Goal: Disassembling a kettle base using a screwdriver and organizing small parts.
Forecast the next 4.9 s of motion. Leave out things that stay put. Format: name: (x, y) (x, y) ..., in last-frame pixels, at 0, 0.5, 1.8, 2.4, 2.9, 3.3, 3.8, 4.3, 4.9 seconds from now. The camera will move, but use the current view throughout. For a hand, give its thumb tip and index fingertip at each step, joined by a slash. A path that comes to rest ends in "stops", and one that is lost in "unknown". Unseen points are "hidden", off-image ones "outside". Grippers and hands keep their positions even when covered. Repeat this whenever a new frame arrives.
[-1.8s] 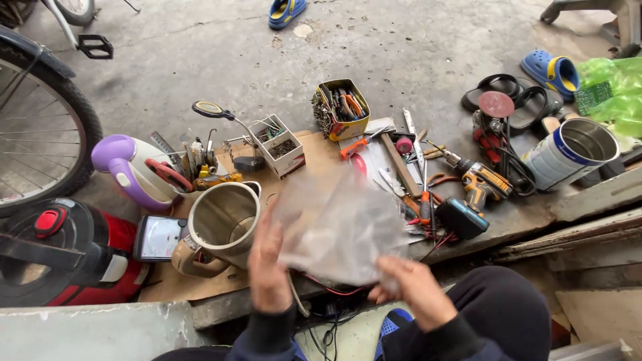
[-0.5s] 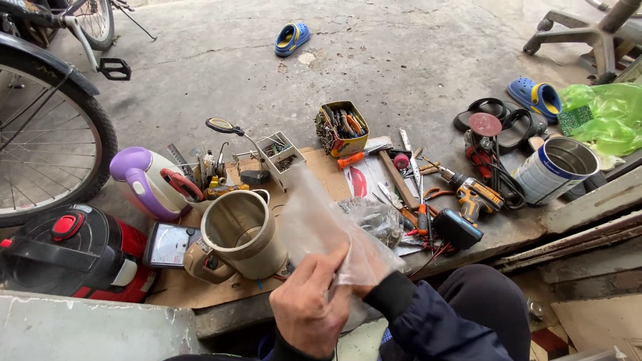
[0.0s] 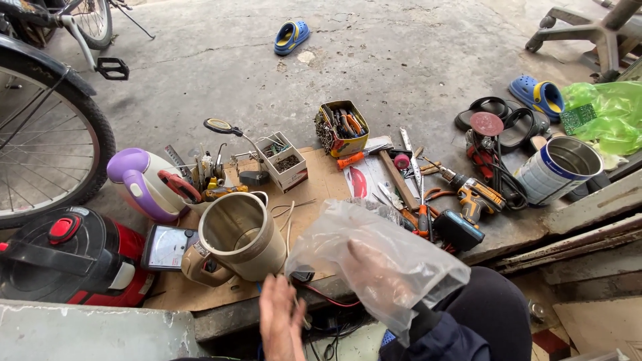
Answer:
clear plastic pouch: (376, 261) (332, 293) (320, 240) (328, 182) (328, 195) (323, 203) (333, 200) (345, 197) (335, 206)
plastic bag of screws and small parts: (379, 214) (379, 214) (361, 218) (417, 194) (402, 188) (379, 202) (371, 207) (363, 208) (399, 202)
left hand: (281, 288)/(274, 276) (281, 294)/(298, 281) (292, 281)/(312, 278) (313, 232)/(314, 237) (319, 197)/(280, 178) (301, 189)/(296, 194) (338, 198)/(339, 191) (355, 234)/(353, 194) (368, 217)/(360, 198)

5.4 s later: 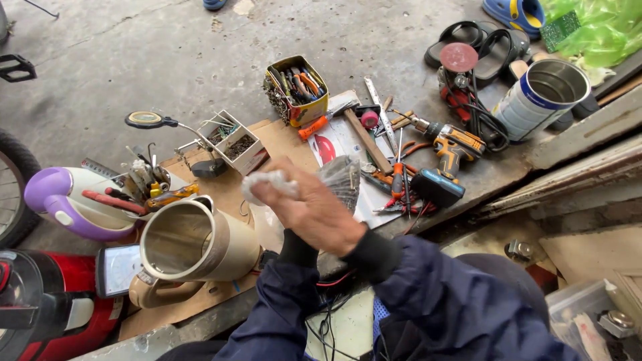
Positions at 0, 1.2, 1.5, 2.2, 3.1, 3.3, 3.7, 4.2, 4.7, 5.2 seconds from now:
clear plastic pouch: (269, 225) hidden hidden hidden (316, 229) (317, 232) (323, 233) (327, 229) stops
plastic bag of screws and small parts: (338, 183) (303, 193) (301, 194) (300, 199) (298, 210) (300, 220) (310, 224) (317, 221) (323, 215) (325, 218)
left hand: (299, 179)/(288, 168) (242, 164)/(259, 179) (239, 163)/(254, 180) (244, 172)/(254, 207) (243, 177)/(261, 210) (257, 196)/(265, 206) (327, 250)/(291, 227) (315, 234)/(308, 244) (321, 247)/(316, 241) (311, 228)/(310, 232)
right hand: (270, 184)/(258, 173) (338, 224)/(326, 208) (336, 228)/(332, 211) (329, 198)/(330, 205) (338, 206)/(336, 208) (340, 214)/(339, 220) (353, 217)/(354, 222) (355, 219)/(352, 227) (355, 227)/(355, 224) (352, 214)/(357, 214)

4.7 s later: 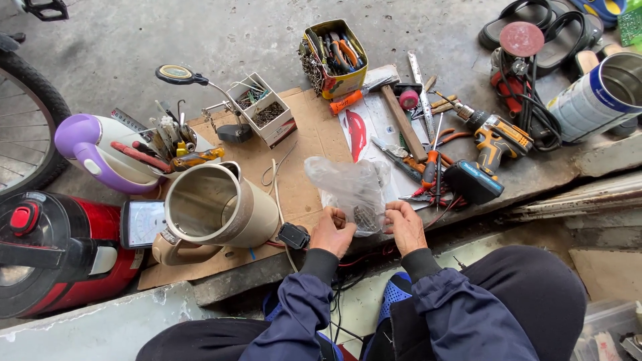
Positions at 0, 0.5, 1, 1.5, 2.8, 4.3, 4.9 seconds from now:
clear plastic pouch: (361, 204) (362, 207) (361, 201) (363, 201) (366, 201) (359, 183) (363, 175)
plastic bag of screws and small parts: (356, 195) (357, 198) (359, 193) (361, 194) (363, 194) (358, 185) (363, 179)
left hand: (350, 226)/(344, 220) (343, 206)/(341, 210) (350, 203)/(344, 214) (349, 203)/(345, 211) (345, 199)/(346, 216) (301, 162)/(304, 163) (388, 190)/(352, 145)
right hand: (386, 210)/(386, 207) (384, 197)/(388, 197) (378, 200)/(381, 200) (387, 199)/(385, 188) (390, 208)/(393, 204) (450, 118)/(448, 142) (587, 113)/(607, 111)

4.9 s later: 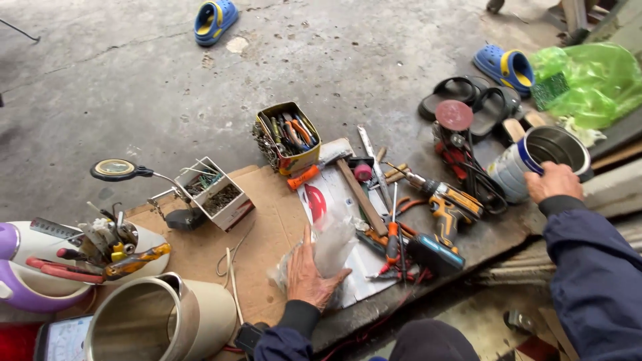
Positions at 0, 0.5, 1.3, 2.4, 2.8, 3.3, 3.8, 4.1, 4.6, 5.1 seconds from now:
clear plastic pouch: (323, 257) (319, 264) (234, 289) (300, 255) (292, 256) (302, 257) (312, 254) (298, 257) stops
plastic bag of screws and small parts: (323, 261) (322, 272) (266, 311) (310, 263) (302, 263) (306, 261) (310, 252) (295, 254) stops
blue and white tin can: (537, 163) (559, 162) (317, 305) (274, 327) (274, 327) (274, 327) (274, 327) (274, 327) (266, 301) (283, 306)
left hand: (350, 274)/(308, 227) (313, 258)/(306, 251) (162, 247)/(162, 227) (282, 247)/(265, 237) (308, 305)/(282, 275) (310, 292)/(286, 249) (316, 271)/(315, 265) (310, 297)/(300, 271) (296, 303)/(270, 272) (300, 288)/(274, 263)
right hand: (526, 177)/(543, 174) (557, 167)/(566, 166) (331, 294)/(334, 278) (339, 218)/(332, 215) (327, 256)/(331, 255) (324, 298)/(320, 288) (328, 274)/(307, 251) (301, 270)/(293, 262) (300, 268)/(302, 252) (295, 272)/(299, 255)

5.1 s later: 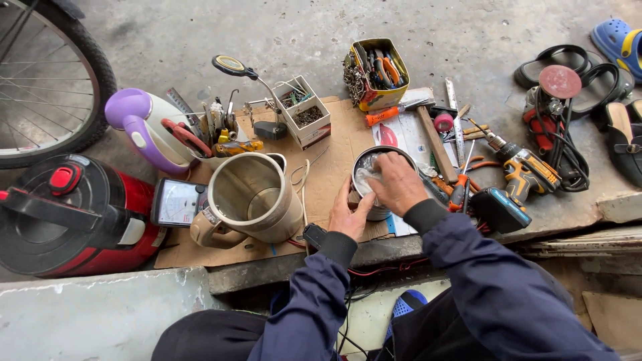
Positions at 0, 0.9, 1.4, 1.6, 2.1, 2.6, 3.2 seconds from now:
clear plastic pouch: (371, 175) (377, 168) (378, 170) (388, 174) (378, 170) (386, 173) (595, 326)
plastic bag of screws and small parts: (371, 172) (380, 164) (380, 167) (389, 170) (379, 167) (387, 171) (595, 326)
blue and white tin can: (381, 185) (390, 161) (395, 174) (403, 194) (385, 187) (391, 176) outside
left hand: (375, 194)/(349, 175) (368, 185)/(359, 164) (372, 193)/(369, 181) (367, 196)/(372, 178) (402, 212)/(391, 182) (402, 210)/(404, 191) (561, 328)/(632, 315)
right hand: (370, 183)/(377, 169) (376, 214)/(376, 198) (386, 204)/(382, 206) (394, 207)/(386, 195) (399, 185)/(409, 181) (409, 195)/(403, 195) (544, 341)/(524, 324)

